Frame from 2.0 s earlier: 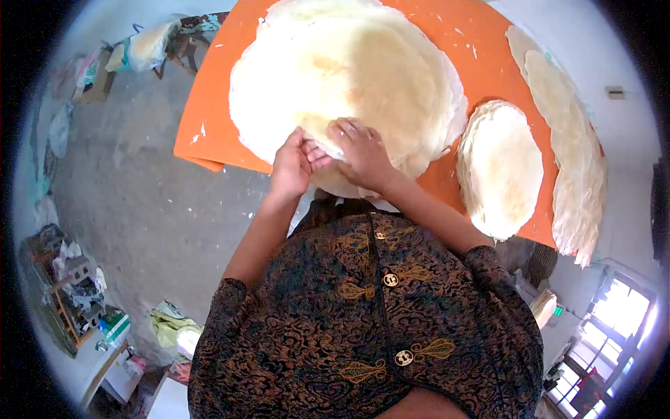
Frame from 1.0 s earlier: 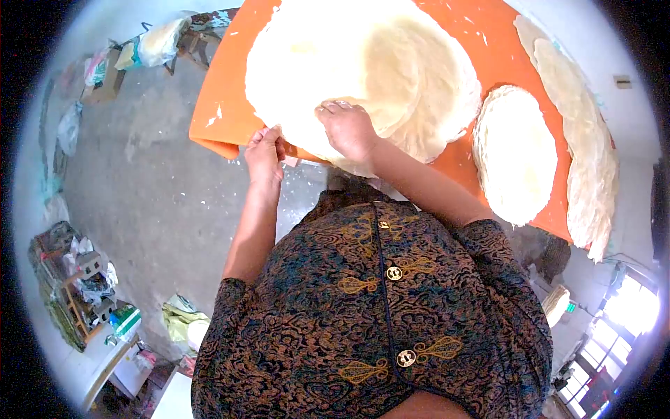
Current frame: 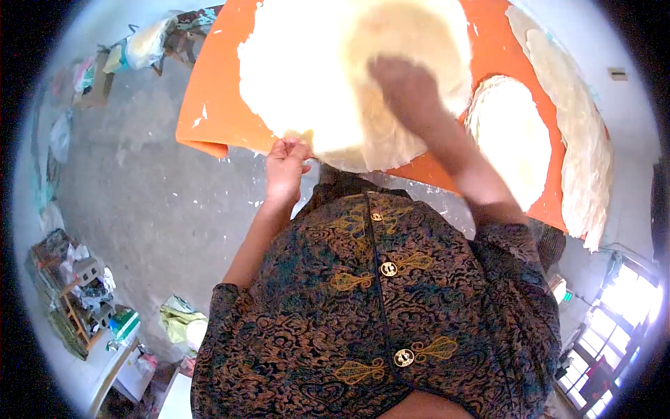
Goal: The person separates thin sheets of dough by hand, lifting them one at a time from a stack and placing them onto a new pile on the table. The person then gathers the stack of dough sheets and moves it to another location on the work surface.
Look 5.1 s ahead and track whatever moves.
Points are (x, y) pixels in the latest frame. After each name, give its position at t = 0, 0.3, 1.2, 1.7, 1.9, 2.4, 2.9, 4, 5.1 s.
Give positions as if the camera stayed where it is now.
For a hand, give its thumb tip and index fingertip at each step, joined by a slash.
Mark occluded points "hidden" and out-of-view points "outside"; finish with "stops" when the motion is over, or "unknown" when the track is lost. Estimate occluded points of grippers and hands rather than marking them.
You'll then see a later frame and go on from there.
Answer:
thin round dough sheet: hidden hidden hidden hidden hidden (367, 42) outside (344, 23) hidden
left hand: (302, 143)/(302, 143) (304, 149)/(301, 151) (323, 131)/(329, 134) (317, 101)/(321, 100) (320, 96)/(323, 93) (322, 81)/(325, 86) (288, 88)/(293, 91) (299, 64)/(297, 63) (284, 137)/(283, 139)
right hand: (389, 84)/(378, 73) (380, 146)/(376, 135) (385, 105)/(389, 96) (388, 52)/(384, 50) (370, 87)/(369, 86) (367, 98)/(370, 86) outside (331, 65)/(333, 64) (336, 119)/(335, 118)

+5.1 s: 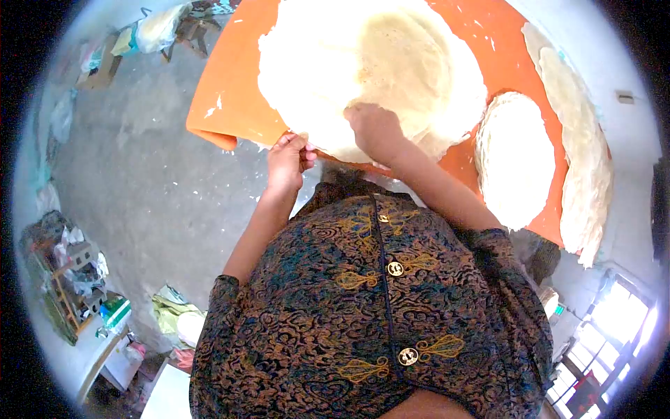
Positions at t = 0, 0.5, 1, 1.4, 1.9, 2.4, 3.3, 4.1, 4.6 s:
stack of round dough sheets: hidden (355, 73) (396, 46) outside (345, 20) (387, 77) (539, 138) (522, 167) (522, 155)
left hand: (303, 136)/(302, 138) (307, 125)/(305, 124) (321, 119)/(333, 123) (326, 112)/(344, 113) (337, 127)/(355, 128) (312, 107)/(320, 106) (526, 119)/(517, 106) (500, 159)/(492, 152) (486, 152)/(480, 151)
right hand: (358, 123)/(357, 121) (359, 141)/(364, 130) (404, 36)/(410, 35) outside (378, 37)/(375, 26) (452, 102)/(448, 98) (591, 177)/(593, 168) (541, 211)/(538, 205) (535, 209)/(544, 204)

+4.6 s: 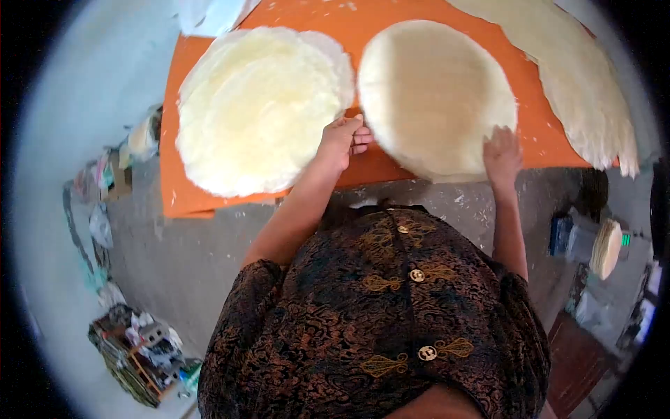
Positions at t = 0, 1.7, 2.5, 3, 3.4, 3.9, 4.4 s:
thin round dough sheet: hidden hidden (222, 116) (222, 116) (200, 99) (201, 124) hidden
left hand: (356, 118)/(356, 121) (189, 181)/(187, 179) (193, 178)/(193, 181) (188, 178)/(188, 179) (190, 175)/(193, 173) (189, 176)/(196, 174) (176, 165)/(190, 162)
right hand: (489, 140)/(501, 126) (170, 77)/(166, 74) (246, 138)/(242, 118) (240, 142)/(236, 129) (211, 95)/(219, 93) (207, 176)/(207, 172) (210, 165)/(213, 151)

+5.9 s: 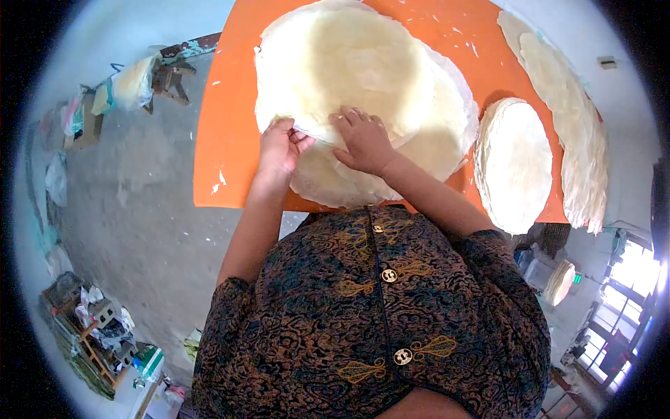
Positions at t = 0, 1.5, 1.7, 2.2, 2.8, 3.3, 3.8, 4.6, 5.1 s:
thin round dough sheet: hidden (376, 102) (444, 60) (337, 61) (336, 58) hidden hidden hidden hidden
thin round dough sheet: hidden hidden hidden hidden hidden (373, 25) (350, 117) hidden hidden
thin round dough sheet: hidden hidden hidden hidden hidden hidden hidden (412, 70) (354, 71)
left hand: (289, 118)/(293, 117) (339, 150)/(339, 150) (312, 136)/(312, 137) (294, 111)/(291, 111) (291, 100)/(291, 99) (272, 172)/(270, 170) (286, 171)/(289, 175) (299, 153)/(317, 162) (289, 135)/(294, 135)
right hand: (341, 135)/(339, 118) (388, 160)/(391, 151) (484, 48)/(487, 52) (329, 101)/(330, 100) (320, 113)/(325, 102) (386, 20)/(380, 17) (346, 183)/(340, 172) (451, 42)/(458, 46) (357, 104)/(354, 102)

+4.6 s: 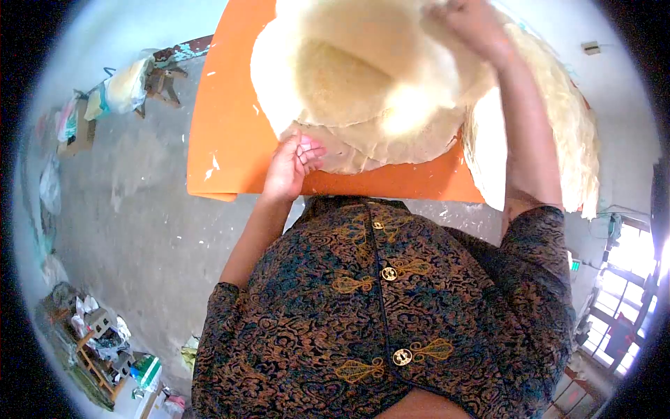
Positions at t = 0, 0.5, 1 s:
thin round dough sheet: (398, 47) (344, 57) (324, 52)
left hand: (293, 131)/(310, 139) (283, 117)/(287, 117) (281, 102)/(280, 105)
right hand: (431, 16)/(438, 21) (348, 86)/(344, 84) (324, 91)/(321, 89)

